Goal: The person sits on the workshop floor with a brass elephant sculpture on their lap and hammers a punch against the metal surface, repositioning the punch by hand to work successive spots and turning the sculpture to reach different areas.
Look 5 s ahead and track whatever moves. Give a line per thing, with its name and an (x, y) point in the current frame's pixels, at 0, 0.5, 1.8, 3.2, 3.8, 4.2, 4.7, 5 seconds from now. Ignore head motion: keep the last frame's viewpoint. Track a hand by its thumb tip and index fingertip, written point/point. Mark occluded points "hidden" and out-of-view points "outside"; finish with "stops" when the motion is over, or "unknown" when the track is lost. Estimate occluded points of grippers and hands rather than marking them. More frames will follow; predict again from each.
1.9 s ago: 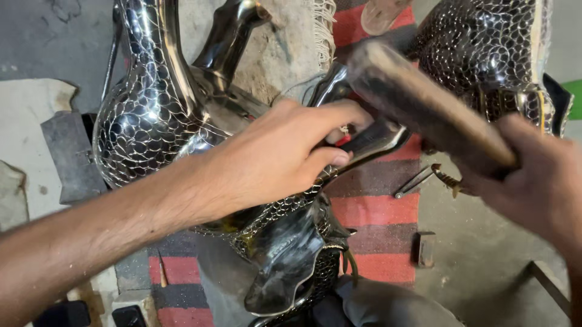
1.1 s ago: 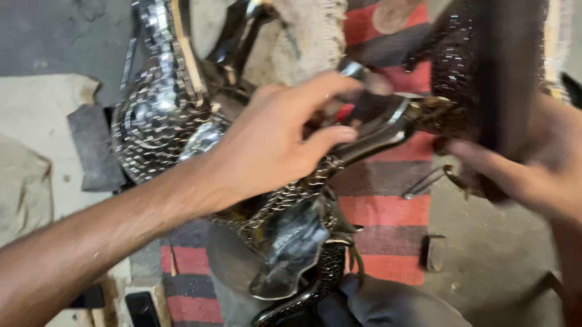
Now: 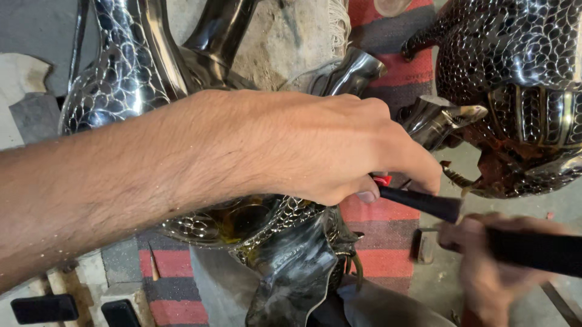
steel punch with red tape: (414, 200) (401, 227) (380, 163) (367, 138) (386, 170) (393, 192) (388, 222) (400, 179)
wooden mallet stick: (527, 249) (502, 281) (429, 119) (574, 127) (490, 121) (482, 151) (532, 264) (519, 182)
left hand: (346, 175)/(427, 186) (366, 199)/(433, 229) (367, 178)/(407, 141) (351, 169)/(372, 113) (360, 188)/(402, 151) (333, 181)/(407, 176) (338, 204)/(413, 210) (353, 185)/(403, 166)
right hand: (486, 220)/(517, 224) (436, 207)/(446, 215) (458, 177)/(490, 173) (512, 152)/(524, 132) (463, 183)/(484, 189) (442, 193)/(474, 195) (449, 212)/(468, 217) (424, 205)/(431, 218)

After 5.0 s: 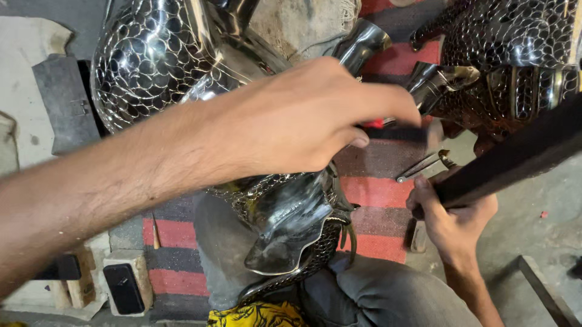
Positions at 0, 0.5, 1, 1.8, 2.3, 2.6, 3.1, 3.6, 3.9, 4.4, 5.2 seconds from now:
steel punch with red tape: (398, 133) (384, 133) (378, 129) (332, 114) (351, 105) (347, 104) (376, 130) (388, 160) (383, 172) (379, 187) (347, 110)
wooden mallet stick: (514, 159) (532, 168) (530, 119) (371, 64) (506, 64) (570, 53) (510, 91) (522, 192) (507, 207) (496, 236) (478, 63)
left hand: (355, 137)/(403, 120) (354, 144)/(402, 117) (345, 134)/(389, 111) (328, 133)/(326, 101) (341, 136)/(345, 90) (339, 135)/(340, 87) (356, 147)/(379, 110) (336, 147)/(409, 142) (337, 157)/(400, 165) (357, 169)/(372, 176) (339, 135)/(341, 91)
right hand: (422, 181)/(427, 193) (463, 166)/(475, 172) (451, 144)/(469, 149) (452, 115)/(468, 85) (458, 121)/(478, 87) (476, 109)/(492, 81) (469, 135)/(491, 102) (436, 166)/(456, 172) (445, 168)/(474, 177) (423, 175)/(447, 181) (464, 142)/(504, 123)

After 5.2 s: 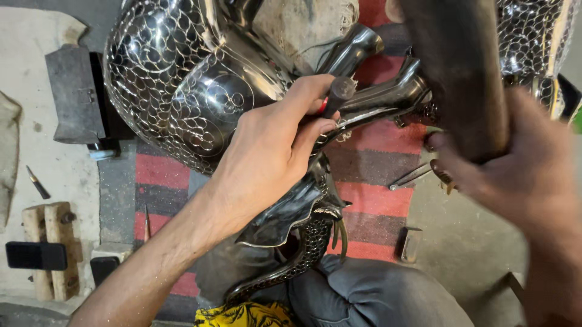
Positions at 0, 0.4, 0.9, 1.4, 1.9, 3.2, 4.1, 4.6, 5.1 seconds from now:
steel punch with red tape: (336, 98) (336, 94) (203, 112) (285, 122) (264, 95) (204, 125) (215, 141) (188, 134) (314, 149)
wooden mallet stick: (459, 68) (495, 50) (446, 194) (437, 187) (432, 202) (264, 51) (270, 77) (428, 219) (443, 200)
left hand: (328, 122)/(330, 79) (330, 121)/(327, 79) (214, 136)/(207, 92) (270, 141)/(292, 96) (241, 126)/(258, 77) (213, 135)/(197, 105) (224, 153)/(210, 132) (199, 159)/(186, 113) (268, 151)/(314, 134)
right hand: (447, 142)/(483, 124) (479, 125)/(499, 97) (386, 189)/(390, 191) (378, 199)/(399, 188) (380, 203)/(400, 188) (377, 95)/(372, 65) (375, 102)/(363, 57) (385, 196)/(388, 194) (387, 192)/(403, 191)

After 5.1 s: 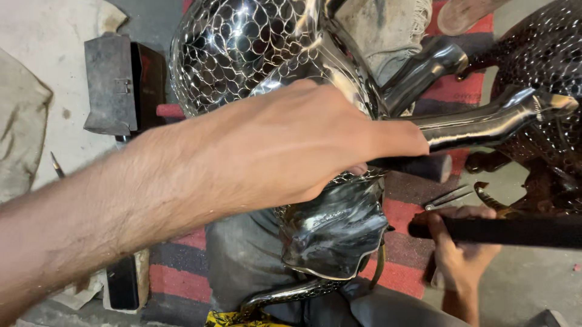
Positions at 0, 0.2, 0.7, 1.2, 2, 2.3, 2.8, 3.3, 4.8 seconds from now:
steel punch with red tape: (405, 164) (408, 170) (366, 151) (305, 149) (397, 173) (411, 137) (413, 175) (409, 159) (293, 137)
wooden mallet stick: (505, 231) (524, 216) (554, 118) (388, 82) (538, 178) (511, 227) (518, 225) (527, 201) (510, 45)
left hand: (346, 163)/(405, 147) (328, 155)/(422, 150) (352, 164)/(368, 128) (313, 155)/(307, 136) (333, 166)/(401, 158) (365, 147)/(426, 118) (347, 155)/(435, 165) (356, 139)/(437, 138) (312, 146)/(287, 123)
right hand: (436, 216)/(455, 216) (455, 203)/(461, 208) (489, 164)/(515, 152) (507, 138)/(529, 109) (436, 187)/(459, 181) (437, 217)/(465, 207) (445, 201)/(447, 210) (460, 186)/(475, 189) (476, 83)/(484, 86)

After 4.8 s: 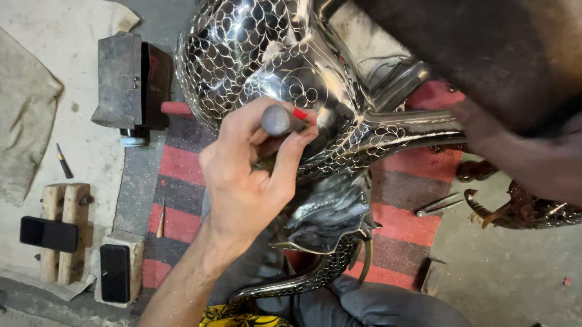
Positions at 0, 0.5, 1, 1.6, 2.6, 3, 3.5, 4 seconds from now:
steel punch with red tape: (284, 121) (280, 124) (300, 117) (373, 125) (403, 152) (379, 149) (379, 158) (367, 144)
wooden mallet stick: (486, 55) (409, 40) (344, 67) (475, 92) (502, 149) (495, 162) (468, 163) (531, 144)
left hand: (301, 131)/(278, 107) (298, 132)/(280, 118) (322, 123)/(310, 101) (345, 143)/(377, 101) (343, 140)/(402, 134) (341, 154)/(389, 133) (324, 147)/(387, 138) (329, 151)/(369, 126)
right hand: (457, 88)/(465, 91) (455, 97)/(465, 96) (467, 97)/(481, 92) (463, 146)/(482, 138) (416, 188)/(427, 190) (420, 190)/(433, 191) (425, 191)/(435, 196) (452, 177)/(470, 185)

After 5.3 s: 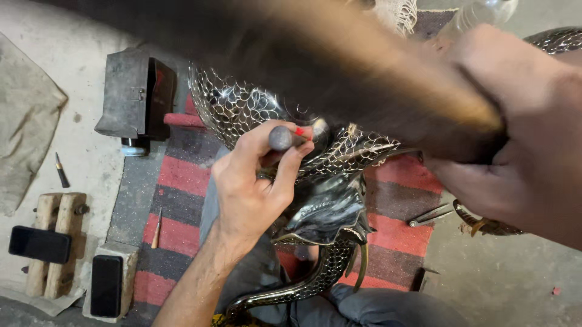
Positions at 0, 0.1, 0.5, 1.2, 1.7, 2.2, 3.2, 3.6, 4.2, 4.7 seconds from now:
steel punch with red tape: (286, 138) (284, 143) (296, 140) (350, 140) (368, 170) (367, 179) (336, 116) (328, 124) (350, 133) (381, 163)
wooden mallet stick: (327, 64) (264, 80) (297, 64) (375, 76) (419, 147) (493, 235) (504, 164) (477, 72) (363, 94) (470, 144)
left hand: (297, 146)/(286, 130) (299, 145)/(286, 139) (299, 151)/(296, 130) (328, 158)/(346, 127) (329, 163)/(378, 156) (341, 169)/(392, 172) (330, 139)/(338, 95) (327, 143)/(324, 108) (345, 146)/(358, 119) (316, 153)/(384, 144)
right hand: (428, 146)/(427, 91) (435, 145)/(426, 90) (447, 149)/(431, 73) (443, 156)/(470, 132) (414, 185)/(427, 189) (399, 192)/(415, 199) (449, 180)/(474, 164) (471, 141)/(469, 120) (451, 155)/(468, 139) (407, 185)/(423, 189)

